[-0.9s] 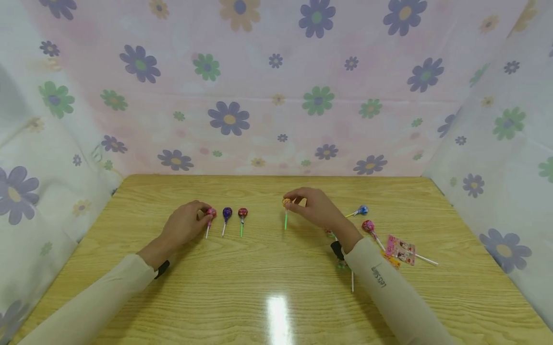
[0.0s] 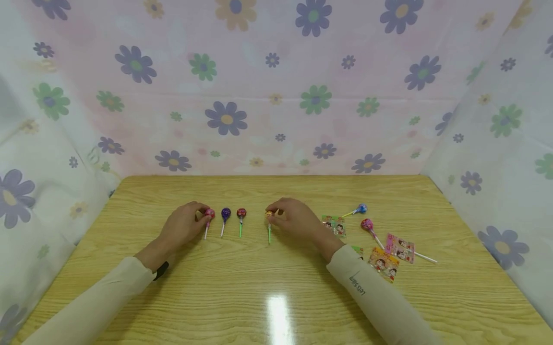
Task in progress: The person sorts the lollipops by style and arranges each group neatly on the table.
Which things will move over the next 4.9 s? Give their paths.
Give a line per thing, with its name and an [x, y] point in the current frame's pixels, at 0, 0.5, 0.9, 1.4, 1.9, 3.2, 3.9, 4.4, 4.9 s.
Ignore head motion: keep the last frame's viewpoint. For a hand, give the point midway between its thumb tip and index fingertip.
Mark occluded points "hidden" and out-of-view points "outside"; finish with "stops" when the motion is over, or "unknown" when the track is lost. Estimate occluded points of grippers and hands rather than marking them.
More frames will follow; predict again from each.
orange round lollipop with green stick: [270, 218] [261, 217] [257, 215] stops
right hand: [270, 216] [263, 215] [259, 214] [258, 212] [259, 212] [357, 223] [373, 221] [374, 224] [373, 226]

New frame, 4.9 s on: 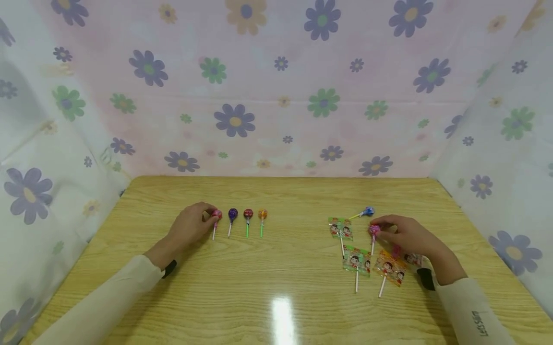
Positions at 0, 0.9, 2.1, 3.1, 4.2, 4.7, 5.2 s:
pink round lollipop: [374, 231] [377, 224] [342, 215] [312, 207] [282, 211] [285, 210] [276, 216]
right hand: [379, 228] [383, 223] [347, 214] [317, 205] [287, 209] [287, 210] [279, 215]

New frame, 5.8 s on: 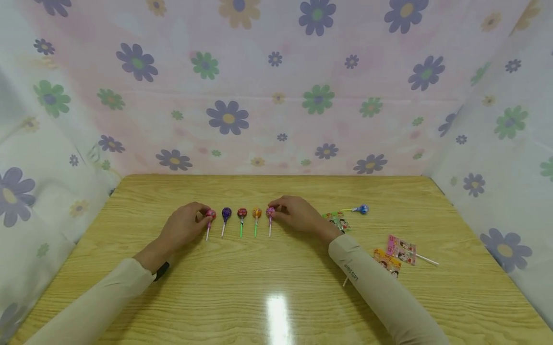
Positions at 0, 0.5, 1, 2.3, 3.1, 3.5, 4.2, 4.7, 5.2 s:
blue round lollipop with yellow stick: [363, 209] [363, 209] [363, 209] [363, 209] [365, 212] [363, 211] [364, 207] [359, 204] [348, 203]
right hand: [274, 211] [279, 207] [308, 197] [370, 207] [372, 209] [369, 209] [369, 205] [364, 201] [352, 200]

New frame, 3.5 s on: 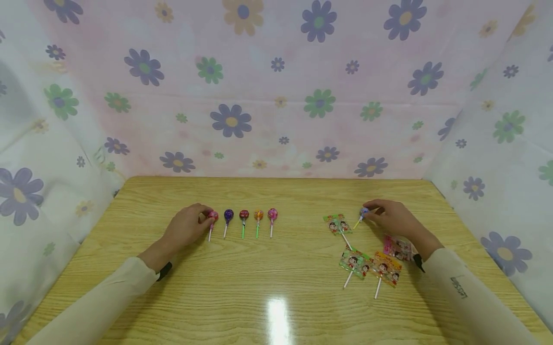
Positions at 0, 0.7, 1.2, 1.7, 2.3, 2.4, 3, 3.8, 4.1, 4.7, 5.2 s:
blue round lollipop with yellow stick: [364, 213] [364, 209] [360, 206] [349, 205] [336, 203] [333, 204] [316, 206] [298, 208] [294, 210] [288, 215] [285, 215]
right hand: [370, 212] [370, 207] [364, 203] [353, 202] [340, 202] [337, 203] [319, 205] [302, 207] [297, 208] [292, 213] [290, 213]

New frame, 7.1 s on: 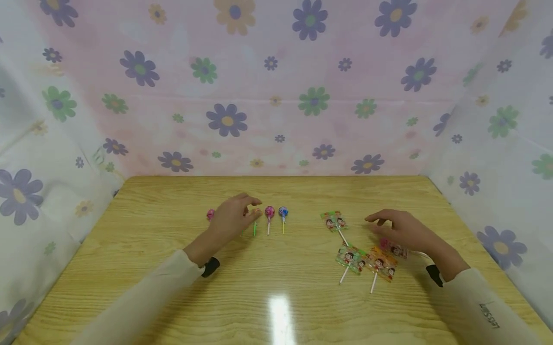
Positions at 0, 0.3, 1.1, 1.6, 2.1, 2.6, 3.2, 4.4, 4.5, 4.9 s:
flat lollipop in green wrapper: [334, 221] [334, 221] [336, 221] [335, 222] [334, 224] [331, 225] [329, 226] [275, 232] [268, 232] [239, 238]
flat lollipop in pink wrapper: [395, 248] [395, 248] [386, 240] stops
left hand: [266, 210] [308, 217] [340, 219] [340, 220] [339, 224] [338, 226] [335, 227] [281, 233] [274, 233] [243, 241]
right hand: [375, 225] [394, 236] [391, 239] stops

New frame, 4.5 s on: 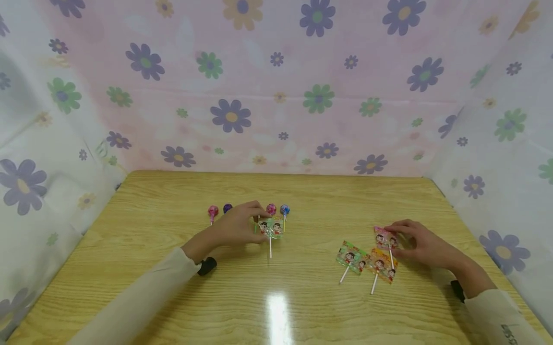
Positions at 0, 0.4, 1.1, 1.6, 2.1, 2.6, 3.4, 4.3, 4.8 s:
flat lollipop in green wrapper: [270, 229] [240, 235] [206, 245] stops
flat lollipop in pink wrapper: [387, 240] [387, 239] [387, 239] [387, 239] [387, 238] [387, 239] [388, 232] [362, 222] [334, 219]
left hand: [275, 231] [244, 239] [211, 246] [207, 244] stops
right hand: [394, 243] [393, 242] [393, 242] [393, 242] [394, 242] [394, 243] [395, 234] [369, 225] [339, 221]

